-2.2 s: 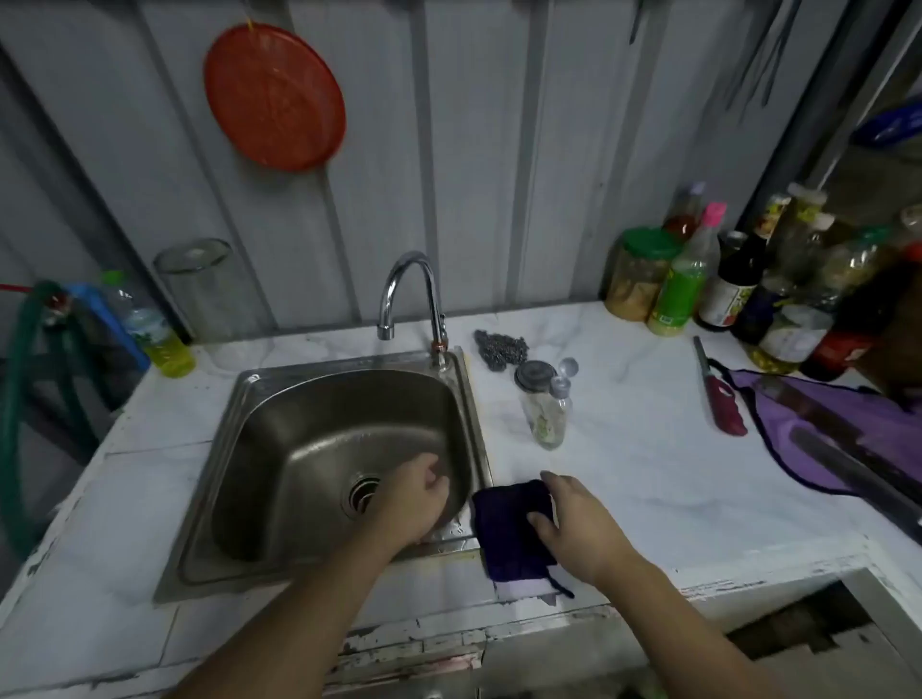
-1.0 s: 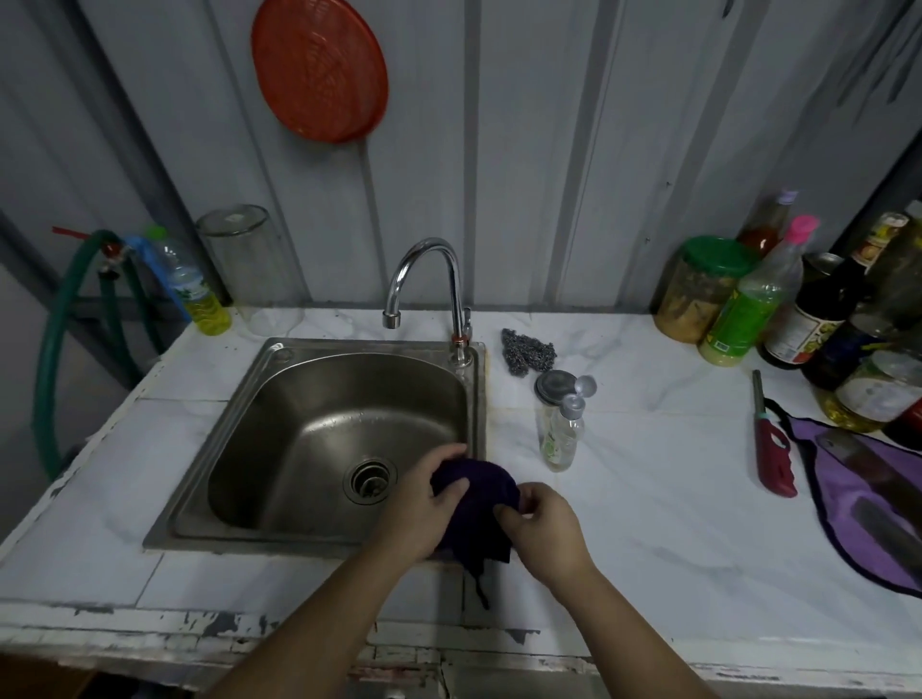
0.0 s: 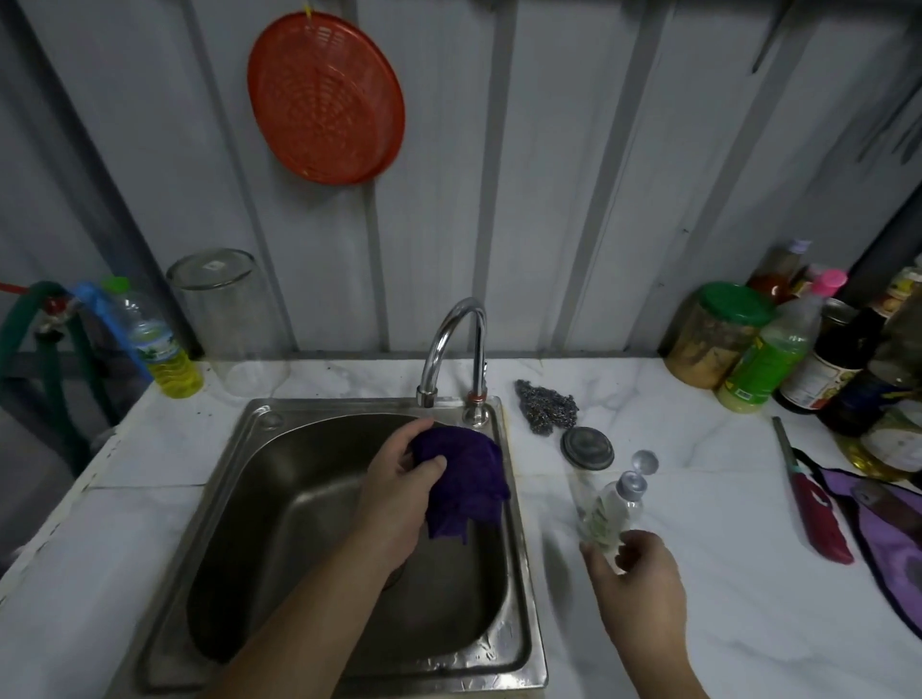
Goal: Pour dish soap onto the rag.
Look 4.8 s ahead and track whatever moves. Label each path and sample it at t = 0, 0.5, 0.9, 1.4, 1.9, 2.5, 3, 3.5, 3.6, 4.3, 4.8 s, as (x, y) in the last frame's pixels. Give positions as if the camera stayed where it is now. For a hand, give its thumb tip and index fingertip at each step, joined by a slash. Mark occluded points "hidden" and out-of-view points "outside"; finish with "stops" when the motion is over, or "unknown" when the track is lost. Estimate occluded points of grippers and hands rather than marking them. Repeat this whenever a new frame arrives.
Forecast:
small clear dish soap bottle: (612, 515) (616, 503) (588, 469) (512, 397) (500, 392) (496, 391) (495, 393) (494, 397) (494, 398) (548, 432) (573, 530)
left hand: (446, 461)/(438, 417) (458, 454)/(453, 409) (456, 457)/(451, 413) (449, 457)/(440, 414) (441, 457)/(432, 414) (440, 457)/(431, 414) (439, 459)/(429, 417) (438, 461)/(429, 418) (437, 463)/(429, 418) (430, 468)/(425, 422) (426, 476)/(419, 428)
right hand: (582, 546)/(616, 543) (601, 513)/(623, 508) (585, 496)/(591, 463) (543, 396)/(516, 380) (525, 385)/(499, 365) (521, 383)/(497, 365) (519, 387)/(494, 368) (521, 393)/(494, 372) (522, 393)/(494, 373) (535, 453)/(546, 428) (565, 521)/(579, 528)

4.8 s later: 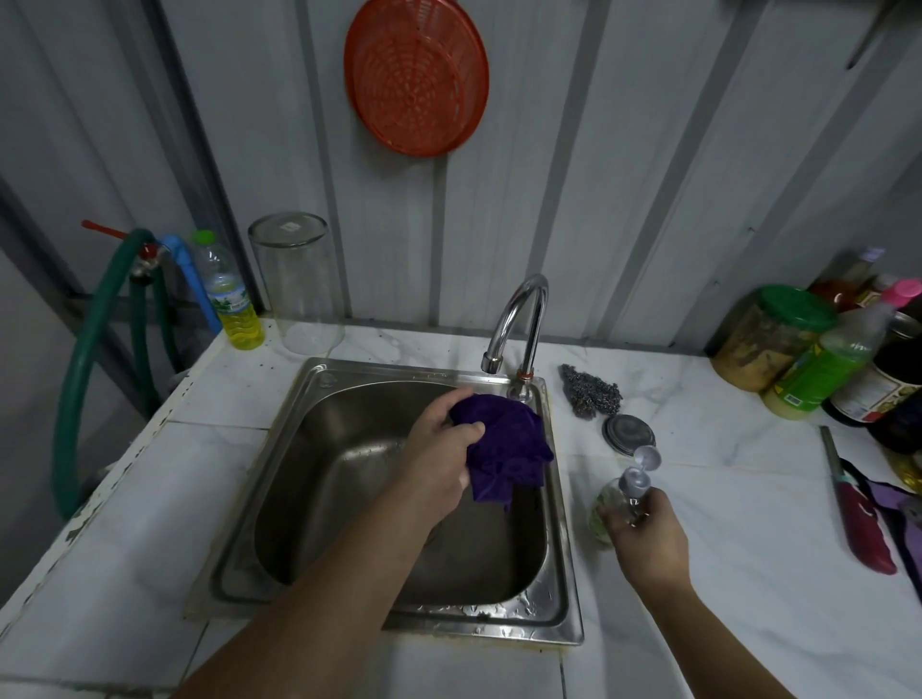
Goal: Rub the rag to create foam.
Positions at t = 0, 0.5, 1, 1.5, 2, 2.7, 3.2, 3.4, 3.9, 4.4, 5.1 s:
dark purple rag: (504, 445) (510, 444) (483, 452) (462, 457) (472, 425) (468, 430) (477, 436) (472, 426) (465, 421) (456, 432) (463, 451)
left hand: (487, 436)/(483, 392) (492, 434)/(488, 388) (461, 429)/(472, 417) (455, 406)/(472, 424) (463, 404)/(468, 413) (459, 405)/(470, 420) (451, 402)/(478, 411) (441, 395)/(483, 408) (427, 380)/(448, 391) (424, 383)/(452, 407) (459, 391)/(478, 408)
right hand: (611, 496)/(625, 503) (606, 506)/(631, 480) (491, 429)/(503, 425) (464, 389)/(466, 422) (456, 399)/(461, 437) (452, 399)/(455, 442) (511, 389)/(477, 405) (510, 375)/(507, 396) (496, 411)/(483, 404) (442, 424)/(439, 428) (486, 380)/(471, 419)

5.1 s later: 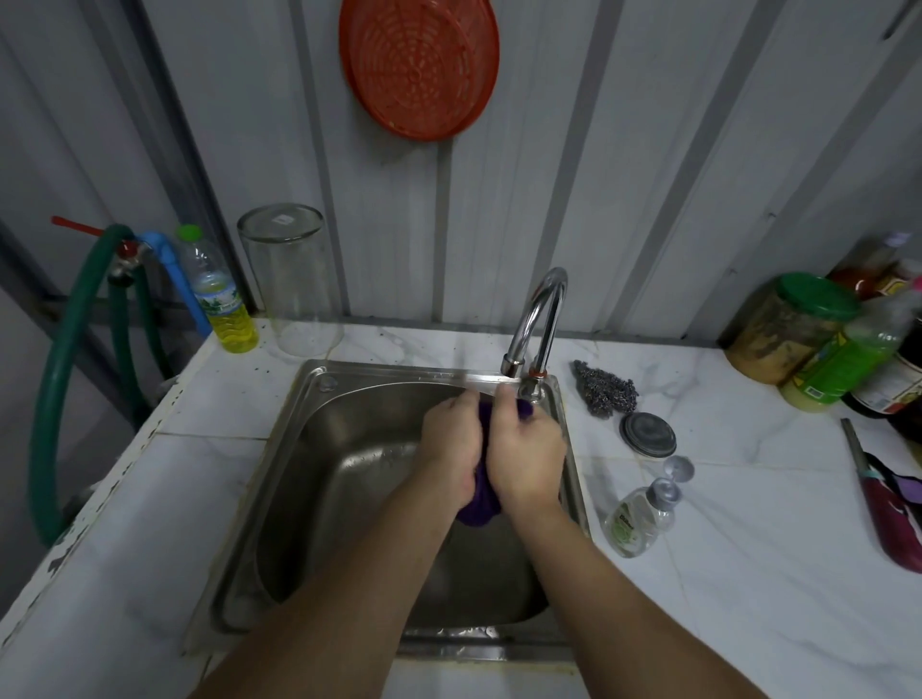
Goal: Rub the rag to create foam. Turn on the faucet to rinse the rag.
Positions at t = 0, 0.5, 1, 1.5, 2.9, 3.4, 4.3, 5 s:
dark purple rag: (484, 461) (475, 460) (472, 428) (463, 445) (492, 429) (479, 446) (489, 415) (504, 425)
left hand: (477, 396)/(498, 413) (473, 394)/(492, 417) (456, 370)/(472, 396) (455, 373)/(466, 395) (475, 392)/(490, 413) (455, 374)/(479, 400) (505, 407)/(503, 419) (492, 411)/(490, 390)
right hand: (507, 384)/(492, 427) (486, 410)/(476, 450) (462, 383)/(466, 437) (463, 405)/(466, 444) (469, 399)/(471, 442) (484, 417)/(476, 454) (493, 455)/(483, 430) (574, 331)/(573, 326)

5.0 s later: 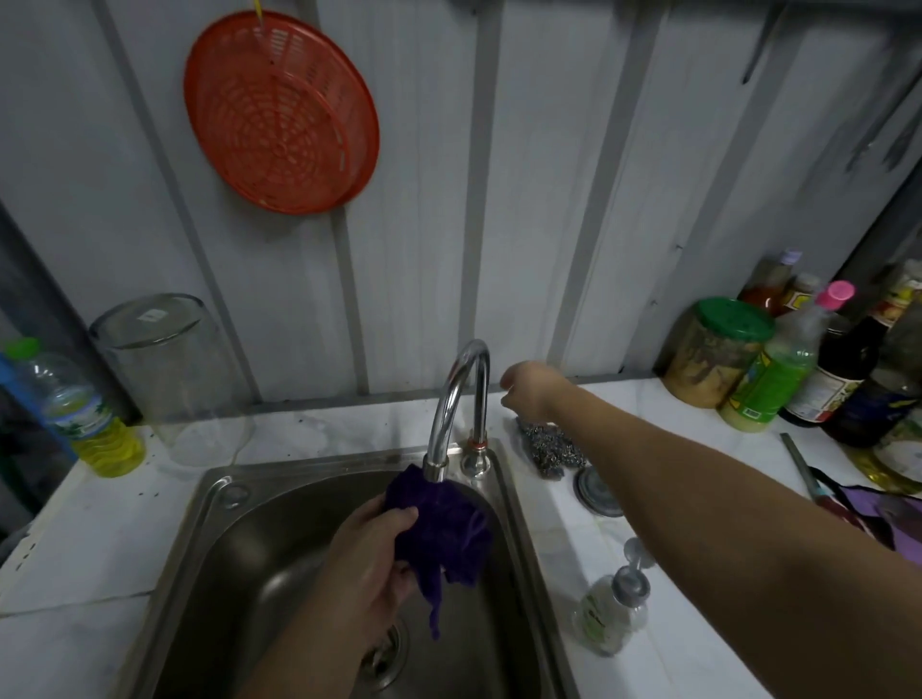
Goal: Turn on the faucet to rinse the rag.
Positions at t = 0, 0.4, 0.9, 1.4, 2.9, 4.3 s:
dark purple rag: (439, 533) (432, 513) (431, 520) (429, 522) (420, 518) (399, 543)
left hand: (422, 521)/(420, 490) (404, 497)/(402, 458) (405, 498)/(404, 466) (400, 502)/(397, 464) (390, 507)/(391, 472) (370, 488)/(384, 504)
right hand: (507, 396)/(506, 388) (486, 405)/(480, 409) (490, 403)/(488, 414) (513, 413)/(497, 415) (523, 416)/(516, 399) (404, 499)/(410, 505)

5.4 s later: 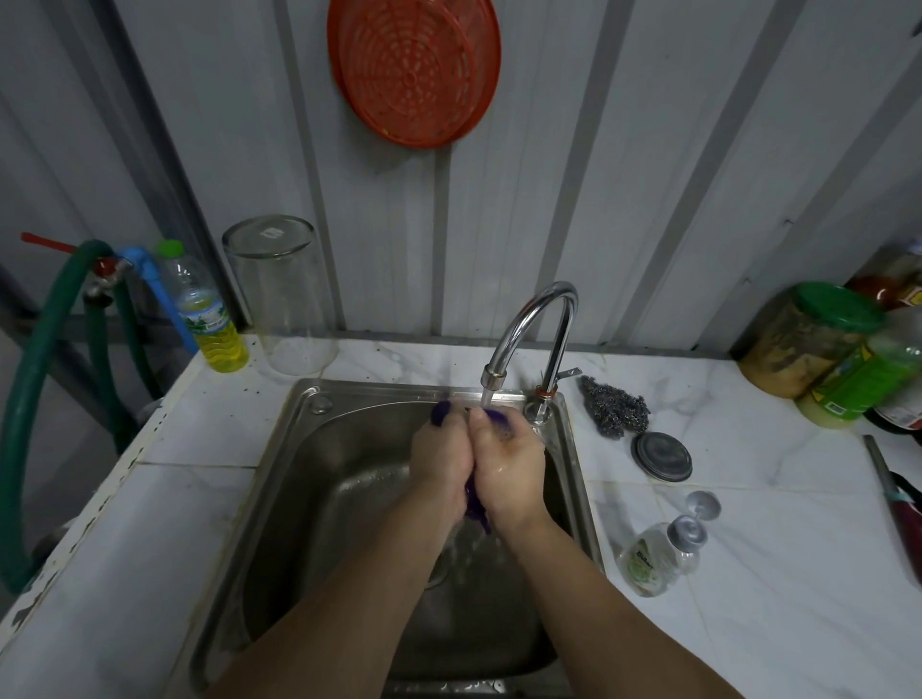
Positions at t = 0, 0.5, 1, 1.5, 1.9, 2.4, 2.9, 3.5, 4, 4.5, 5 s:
dark purple rag: (474, 461) (477, 444) (484, 445) (478, 450) (476, 454) (478, 457) (483, 458) (476, 473) (480, 446) (488, 425) (473, 452)
left hand: (462, 413)/(485, 424) (474, 418)/(487, 428) (461, 408)/(474, 428) (459, 411)/(464, 423) (465, 396)/(483, 414) (443, 387)/(460, 405) (464, 394)/(485, 414) (488, 391)/(490, 404) (442, 390)/(480, 412) (468, 402)/(493, 419) (441, 389)/(473, 421)
right hand: (474, 408)/(468, 410) (463, 420)/(476, 399) (499, 406)/(485, 419) (449, 465)/(487, 411) (480, 404)/(480, 413) (476, 458)/(482, 450) (499, 401)/(491, 420) (499, 394)/(469, 402) (515, 406)/(475, 425) (473, 414)/(475, 401) (489, 395)/(485, 407)

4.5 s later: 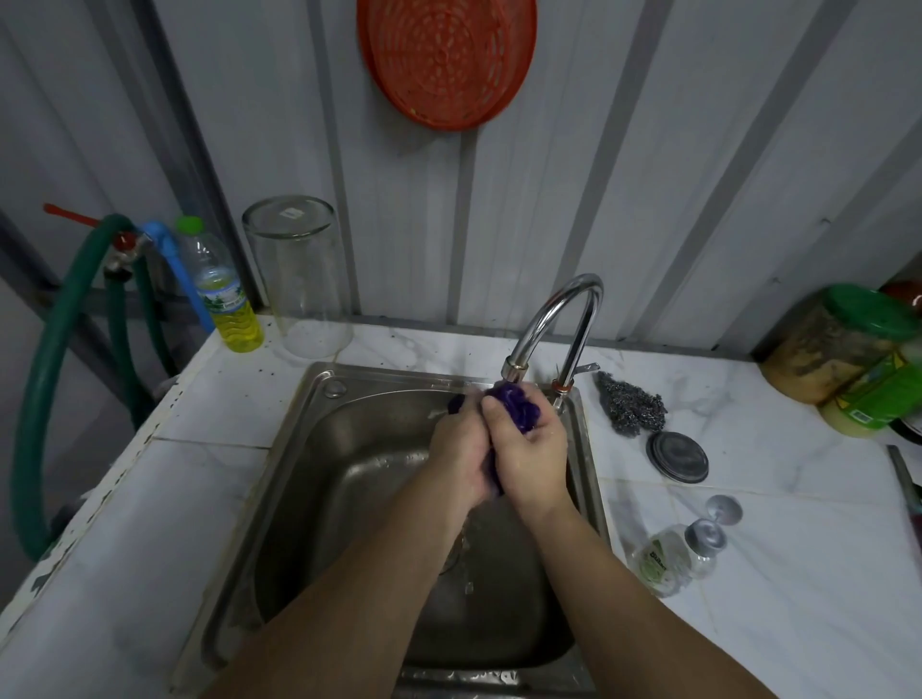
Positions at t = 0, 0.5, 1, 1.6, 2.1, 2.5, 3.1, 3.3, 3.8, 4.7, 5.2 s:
dark purple rag: (506, 418) (489, 444) (498, 435) (497, 425) (492, 433) (496, 442) (498, 427) (499, 431) (495, 447) (501, 413) (499, 442)
left hand: (486, 393)/(510, 411) (459, 379)/(490, 413) (474, 406)/(492, 412) (488, 393)/(471, 396) (456, 376)/(488, 406) (478, 395)/(513, 409) (466, 385)/(484, 397) (482, 382)/(505, 411) (478, 391)/(503, 409) (474, 384)/(497, 396) (482, 392)/(497, 402)
right hand: (491, 405)/(493, 392) (507, 387)/(502, 399) (511, 393)/(502, 400) (508, 400)/(526, 378) (468, 418)/(480, 441) (498, 388)/(495, 400) (494, 428)/(502, 395) (470, 426)/(487, 396) (506, 393)/(490, 410) (494, 389)/(488, 394) (517, 385)/(502, 402)

